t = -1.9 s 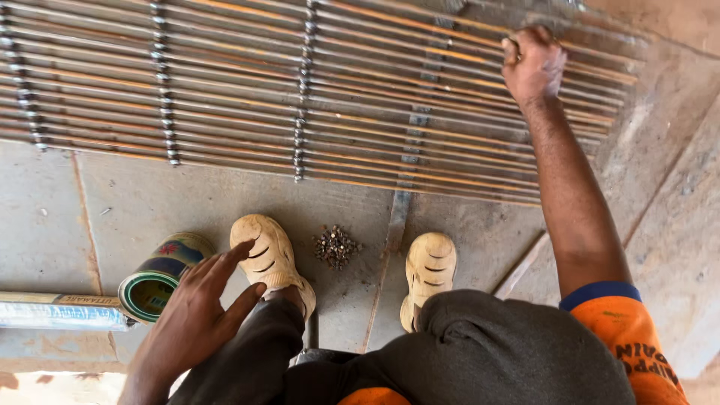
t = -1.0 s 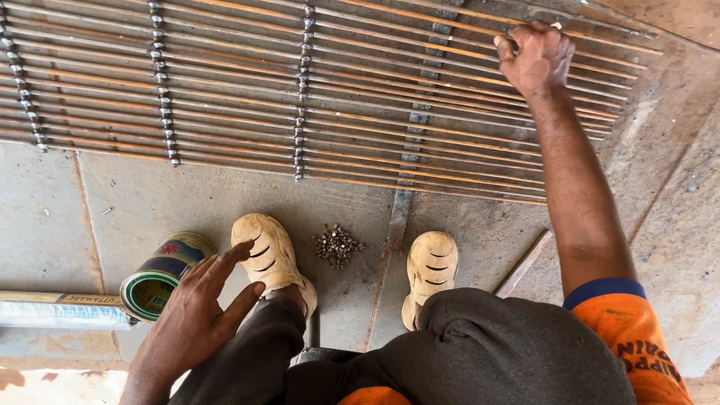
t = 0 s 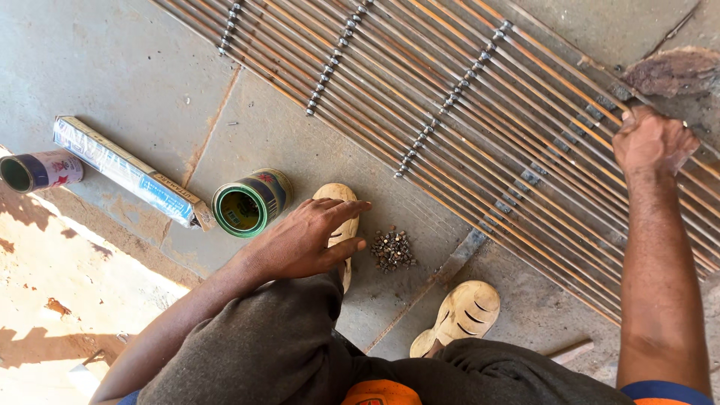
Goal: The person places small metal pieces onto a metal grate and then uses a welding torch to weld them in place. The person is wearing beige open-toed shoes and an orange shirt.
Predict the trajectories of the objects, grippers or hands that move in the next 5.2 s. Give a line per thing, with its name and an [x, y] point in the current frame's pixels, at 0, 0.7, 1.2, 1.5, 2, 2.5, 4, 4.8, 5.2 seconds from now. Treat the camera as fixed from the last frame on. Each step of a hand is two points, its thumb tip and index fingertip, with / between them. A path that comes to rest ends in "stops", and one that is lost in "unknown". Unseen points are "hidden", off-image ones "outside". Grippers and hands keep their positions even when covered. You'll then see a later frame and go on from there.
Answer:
white chalk stick: [684, 125] [694, 120] [680, 150] [677, 157] [630, 194] [648, 182] hidden [628, 192] [631, 191]
rusty metal rod grate: [452, 99] [455, 98] [442, 104] [439, 105] [435, 110] [438, 108] [446, 107] [449, 104] [450, 103]
left hand: [361, 246]/[364, 203] [355, 244]/[361, 205] [336, 244]/[341, 210] [338, 243]/[343, 207] [339, 243]/[344, 207] [346, 243]/[350, 207] [353, 243]/[361, 205] stops
right hand: [635, 124]/[634, 120] [637, 122]/[642, 121] [626, 134]/[628, 134] [624, 139]/[625, 137] [575, 177]/[583, 171] [590, 169]/[595, 173] [574, 198]/[577, 192] [592, 181]/[596, 184] [593, 176]/[602, 188]

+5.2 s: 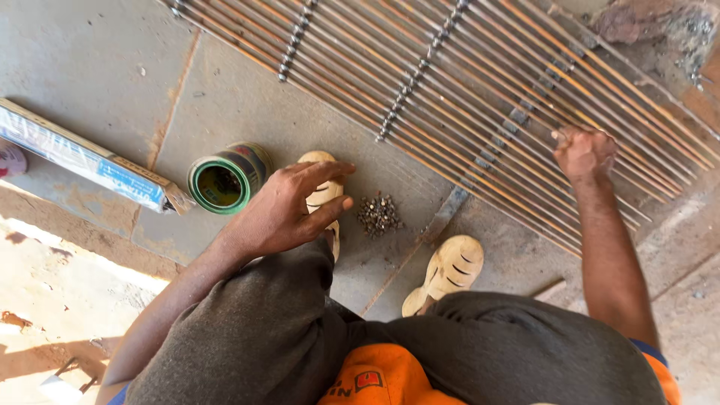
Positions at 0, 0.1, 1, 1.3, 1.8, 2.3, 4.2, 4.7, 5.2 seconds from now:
white chalk stick: [592, 143] [593, 142] [687, 189] [619, 224] [393, 209] hidden hidden hidden [423, 183]
rusty metal rod grate: [424, 63] [422, 64] [408, 74] stops
left hand: [346, 206]/[350, 169] [346, 207]/[351, 168] [333, 196]/[338, 166] [329, 179]/[334, 149] [337, 179]/[340, 153] [340, 180]/[341, 152] [307, 196]/[305, 174] [312, 194]/[313, 171] [324, 195]/[325, 172]
right hand: [557, 131]/[566, 142] [556, 130]/[562, 136] [618, 179]/[620, 174] [549, 248]/[551, 252] [370, 214]/[370, 201] [378, 208]/[371, 203] unknown

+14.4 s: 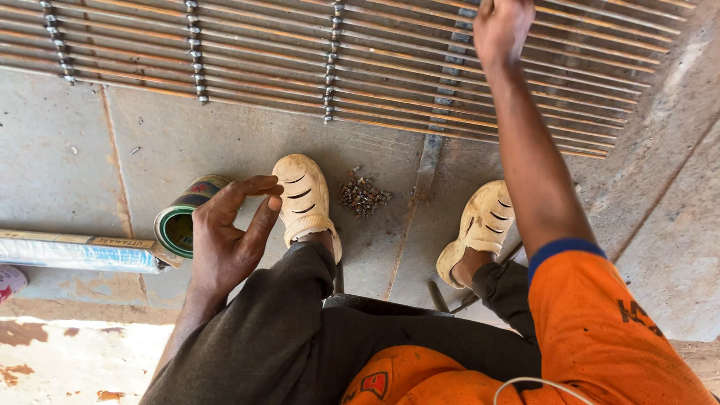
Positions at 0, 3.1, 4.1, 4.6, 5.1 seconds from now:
right hand: outside outside [399, 115]/[397, 114] outside outside

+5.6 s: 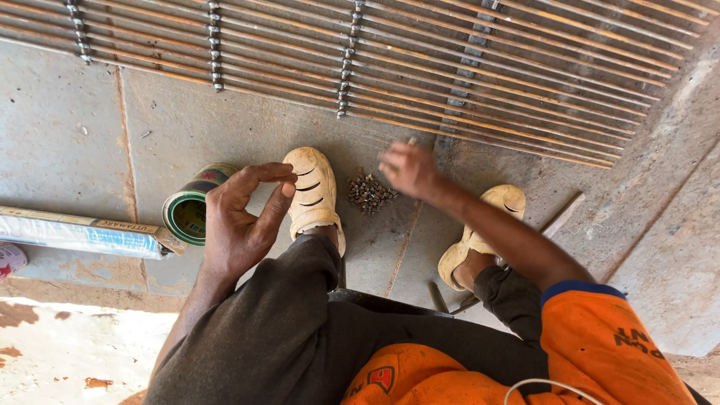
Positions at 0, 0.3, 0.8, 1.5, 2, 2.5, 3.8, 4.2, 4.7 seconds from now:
white chalk stick: [412, 142] [396, 165] [434, 123] [527, 28] [529, 31] [391, 160] hidden [527, 32] [404, 143]
right hand: [386, 161]/[385, 155] [375, 179]/[373, 175] [415, 111]/[415, 113] [483, 15]/[484, 9] [492, 21]/[486, 10] [373, 178]/[364, 174] [485, 26]/[483, 19] [484, 31]/[481, 22] [382, 168]/[376, 162]

